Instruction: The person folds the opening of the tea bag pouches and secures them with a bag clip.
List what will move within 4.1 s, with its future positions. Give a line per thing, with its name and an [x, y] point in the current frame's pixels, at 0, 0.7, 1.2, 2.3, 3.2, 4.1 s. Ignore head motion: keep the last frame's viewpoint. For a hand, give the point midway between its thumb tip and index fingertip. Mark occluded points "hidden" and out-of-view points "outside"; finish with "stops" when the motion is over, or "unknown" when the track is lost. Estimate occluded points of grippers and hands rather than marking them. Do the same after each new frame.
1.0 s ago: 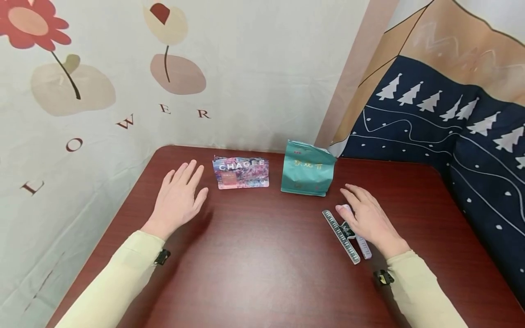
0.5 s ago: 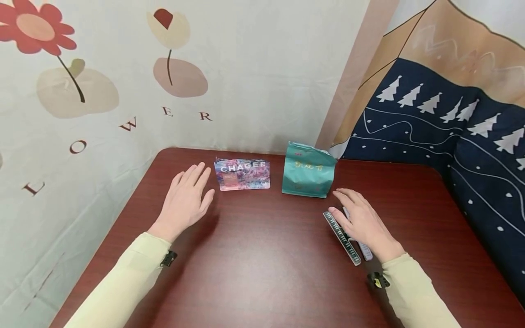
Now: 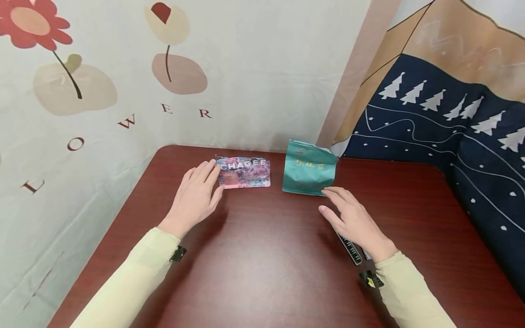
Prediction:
left hand: [212, 177] [226, 172] [231, 171] [239, 163] [245, 161] [247, 164]
right hand: [315, 201] [301, 200] [287, 196] [266, 180] [259, 171] [256, 174]

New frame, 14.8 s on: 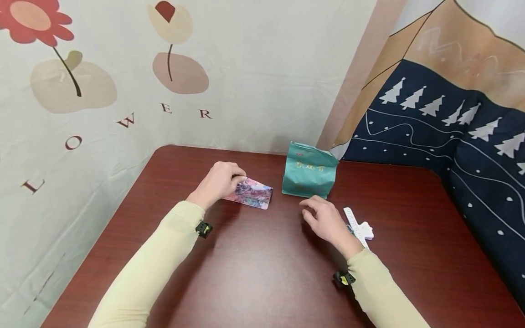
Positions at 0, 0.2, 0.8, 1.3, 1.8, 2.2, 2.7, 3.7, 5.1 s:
black piano-key bag clip: [350, 231] [350, 231] [350, 231] [350, 231] [350, 231] [350, 231] [343, 236] [342, 234] [333, 228]
right hand: [295, 208] [300, 209] [314, 213] [326, 218] [336, 222] [339, 226] [342, 229] [345, 233] [334, 233]

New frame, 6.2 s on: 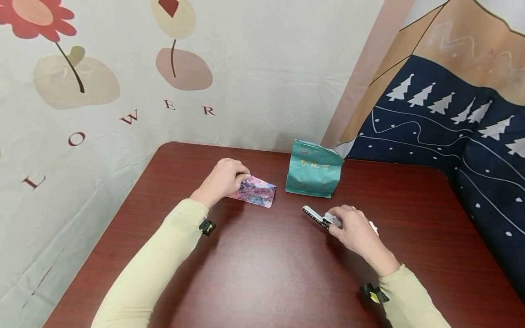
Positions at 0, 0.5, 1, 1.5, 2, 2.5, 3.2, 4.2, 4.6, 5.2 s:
black piano-key bag clip: [325, 221] [319, 218] [316, 213] [311, 209] [308, 203] [304, 200] [298, 195] [295, 192] [294, 192] [290, 191]
right hand: [324, 222] [317, 219] [314, 214] [309, 208] [305, 202] [300, 199] [296, 194] [291, 191] [289, 191] [286, 190]

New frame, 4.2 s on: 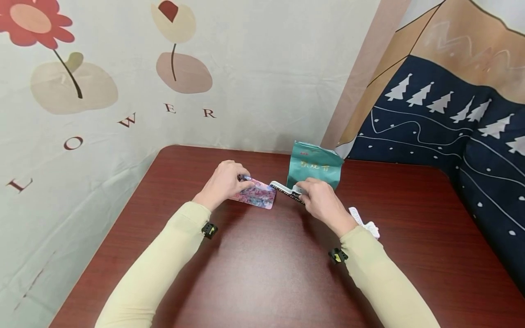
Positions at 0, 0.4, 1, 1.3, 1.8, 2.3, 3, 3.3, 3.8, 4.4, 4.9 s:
black piano-key bag clip: [294, 193] [293, 193] [290, 192] [288, 192] [285, 192] [283, 191] [280, 190] [280, 190] [276, 189] stops
right hand: [291, 192] [289, 191] [286, 191] [285, 192] [282, 191] [280, 190] [277, 188] [277, 188] [274, 187] stops

